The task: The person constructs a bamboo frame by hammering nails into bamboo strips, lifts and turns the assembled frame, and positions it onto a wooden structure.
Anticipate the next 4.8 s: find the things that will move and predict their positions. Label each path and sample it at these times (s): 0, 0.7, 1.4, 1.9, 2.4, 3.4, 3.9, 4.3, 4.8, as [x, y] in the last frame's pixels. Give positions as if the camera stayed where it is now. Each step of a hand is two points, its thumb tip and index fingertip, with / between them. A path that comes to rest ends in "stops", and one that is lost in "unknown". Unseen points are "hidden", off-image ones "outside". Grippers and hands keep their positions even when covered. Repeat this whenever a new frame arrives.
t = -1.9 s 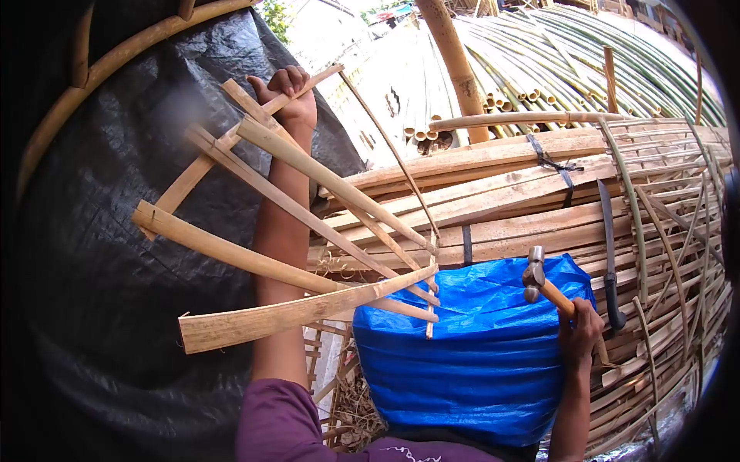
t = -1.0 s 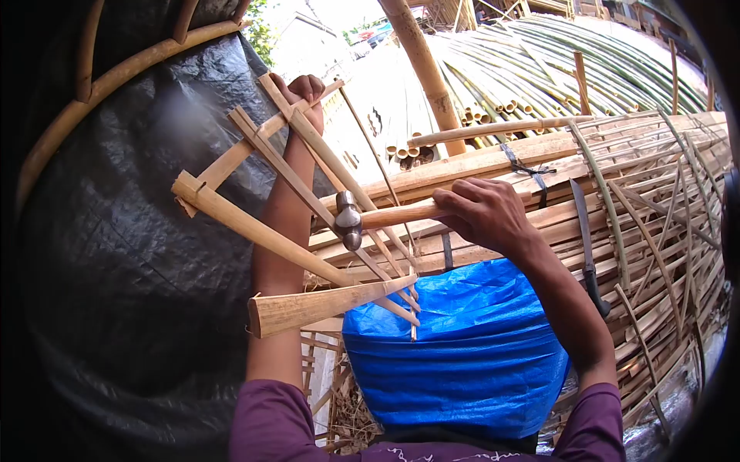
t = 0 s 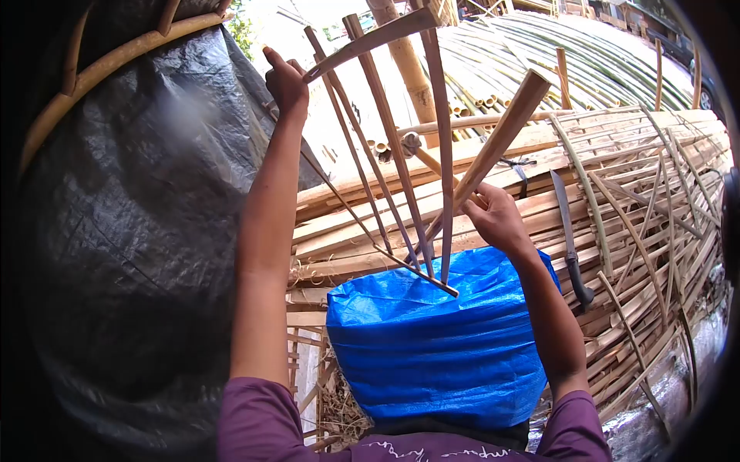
hammer with wooden handle: [439, 171] [488, 210] [499, 213] [500, 214] [498, 216] [499, 217] [520, 203] [506, 182] [494, 177]
bamboo slat frame: [393, 156] [392, 200] [397, 203] [394, 208] [389, 210] [375, 202] [409, 212] [421, 209] [423, 214]
left hand: [265, 48]/[300, 82] [369, 101]/[361, 97] [385, 213]/[377, 201] [378, 212]/[373, 196] [369, 208]/[365, 196] [353, 194]/[353, 184] [375, 200]/[384, 188] [421, 176]/[424, 168] [457, 165]/[454, 158]
right hand: [459, 198]/[463, 197] [486, 230]/[489, 236] [492, 233]/[495, 237] [492, 234]/[496, 239] [490, 235]/[495, 238] [490, 235]/[495, 237] [513, 219]/[513, 225] [511, 198]/[517, 200] [502, 188]/[507, 187]

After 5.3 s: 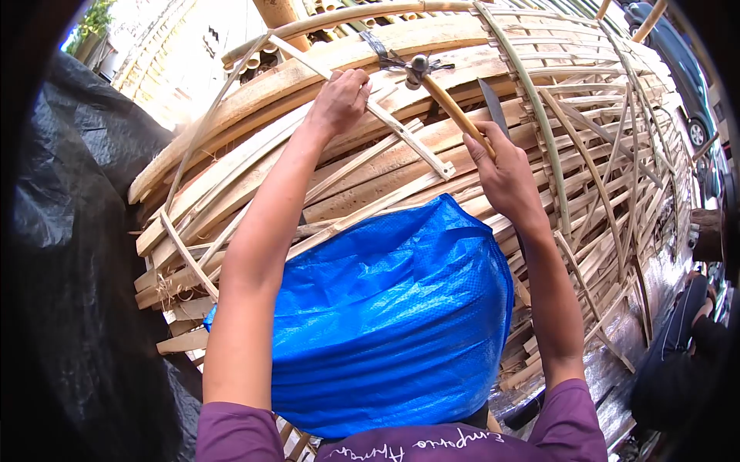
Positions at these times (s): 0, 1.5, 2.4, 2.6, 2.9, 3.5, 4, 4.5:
hammer with wooden handle: [454, 110] [420, 95] [452, 141] [462, 158] [528, 175] [528, 184] stops
bamboo slat frame: [301, 156] [288, 169] [305, 157] [311, 149] [292, 145] [234, 168] [171, 233] [133, 267]
left hand: [367, 84]/[362, 83] [367, 83]/[368, 71] [374, 80]/[367, 72] [366, 61]/[352, 67] [351, 31]/[321, 56] outside/[217, 24] unknown
right hand: [469, 138]/[473, 133] [441, 127]/[443, 119] [457, 183]/[452, 172] [465, 191]/[450, 182] [521, 196]/[506, 180] [513, 202]/[504, 187] stops

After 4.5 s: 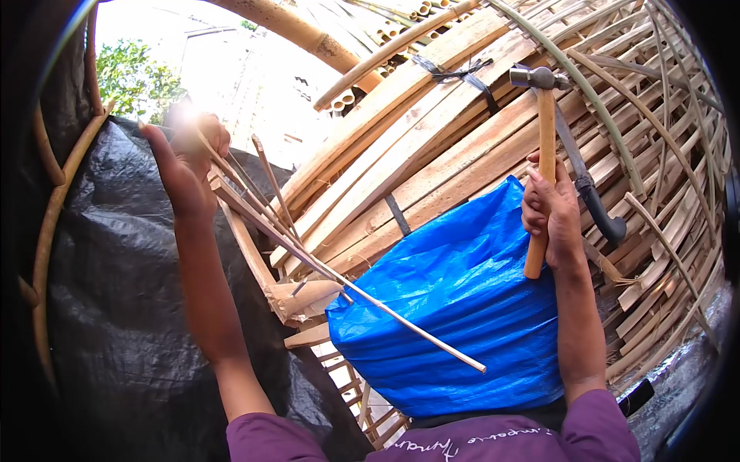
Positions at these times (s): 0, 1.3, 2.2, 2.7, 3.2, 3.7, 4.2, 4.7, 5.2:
hammer with wooden handle: [546, 148] [539, 150] [547, 152] [541, 160] [562, 170] [556, 172] [560, 169] [608, 182] [632, 253]
bamboo slat frame: [264, 225] [253, 246] [390, 172] [372, 187] [366, 193] [328, 219] [320, 223] [333, 244] [251, 257]
left hand: [142, 130]/[205, 148] [132, 140]/[191, 156] [376, 75]/[378, 75] [303, 261]/[298, 263] [314, 252]/[319, 252] [275, 248]/[271, 244] [257, 260]/[255, 248] [238, 313]/[234, 298] [214, 303]/[212, 289]
right hand: [533, 169]/[531, 160] [531, 169]/[527, 161] [549, 165]/[544, 153] [542, 170]/[540, 155] [549, 167]/[551, 153] [543, 168]/[544, 154] [543, 169]/[547, 156] [605, 211]/[612, 184] [638, 263]/[647, 248]

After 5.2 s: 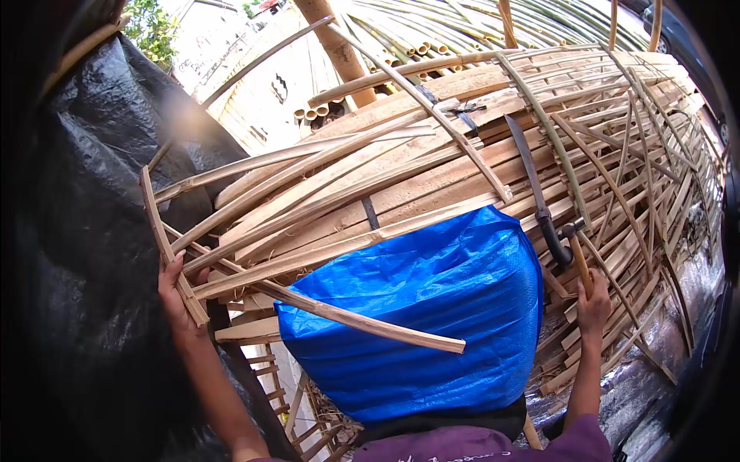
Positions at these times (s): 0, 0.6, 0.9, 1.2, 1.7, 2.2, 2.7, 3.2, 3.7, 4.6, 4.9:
bamboo slat frame: [318, 173] [411, 218] [390, 234] [390, 243] [417, 240] [373, 226] [346, 219] [357, 221] [432, 240] [413, 251] [398, 240]
left hand: [176, 256]/[175, 241] [237, 294]/[242, 283] [251, 302]/[260, 291] [261, 299]/[267, 284] [270, 299]/[275, 283] [256, 288]/[262, 281] [250, 288]/[253, 283] [256, 291]/[258, 286] [271, 306]/[272, 297] [286, 315]/[281, 305] [271, 309]/[268, 298]
right hand: [584, 282]/[593, 269] [485, 236]/[467, 211] [476, 210]/[466, 200] [483, 177]/[481, 148] [472, 167]/[465, 144] [508, 418]/[474, 339] [517, 334]/[507, 335] [532, 320]/[526, 323] [541, 170]/[525, 179] [492, 146]/[479, 149] [516, 145]/[479, 155]

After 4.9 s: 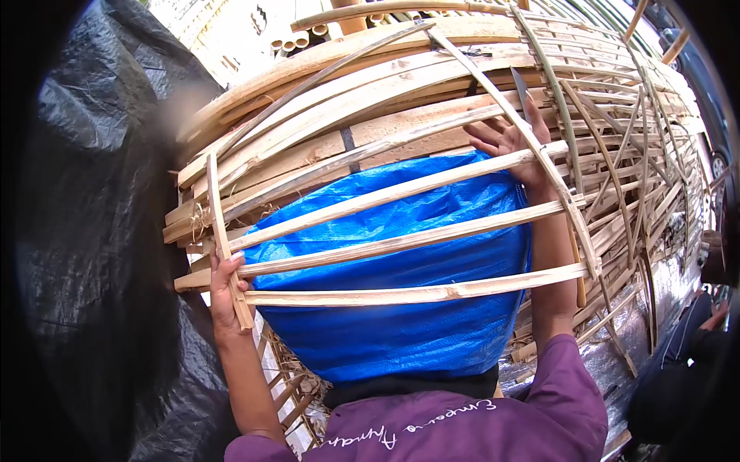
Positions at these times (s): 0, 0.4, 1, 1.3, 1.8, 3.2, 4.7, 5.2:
bamboo slat frame: [387, 179] [384, 163] [356, 118] [363, 110] [360, 107] [352, 106] [362, 109] [367, 103]
left hand: [230, 256]/[227, 243] [219, 235]/[217, 221] [233, 168]/[227, 155] [241, 161]/[237, 149] [254, 157]/[239, 144] [333, 65]/[323, 56] [362, 77]/[355, 69] [363, 77]/[357, 72]
right hand: [530, 98]/[486, 99] [525, 106]/[500, 111] [447, 67]/[444, 76] [438, 51]/[438, 59] [432, 47]/[436, 54] [396, 171]/[400, 156] [394, 181]/[398, 163] [463, 130]/[474, 111]

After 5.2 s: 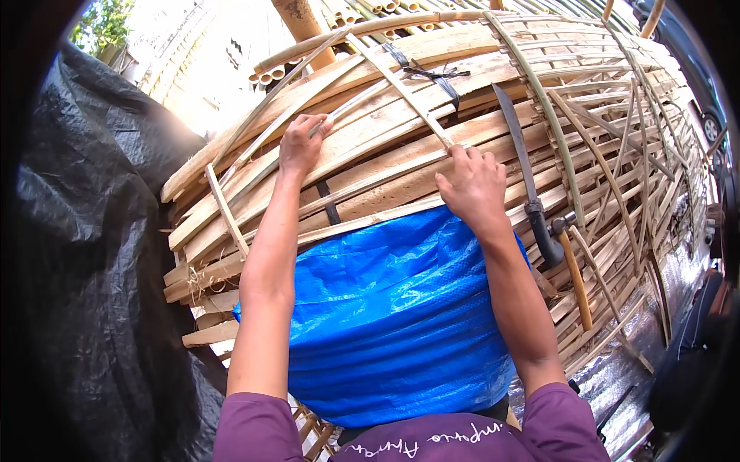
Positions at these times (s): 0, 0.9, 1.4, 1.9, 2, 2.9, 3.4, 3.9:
bamboo slat frame: [338, 156] [346, 170] [357, 168] [364, 180] stops
left hand: [332, 123]/[326, 117] [340, 136]/[335, 128] [341, 139]/[335, 130] [346, 148]/[343, 137] [347, 148]/[343, 137] [372, 146]/[360, 131] [418, 133]/[399, 114] [418, 134]/[397, 109]
right hand: [445, 173]/[455, 149] [481, 186]/[479, 163] [486, 193]/[484, 172] [494, 195]/[491, 185] [492, 197]/[490, 185] [490, 197]/[487, 183] [492, 198]/[488, 181] [492, 198]/[490, 187]

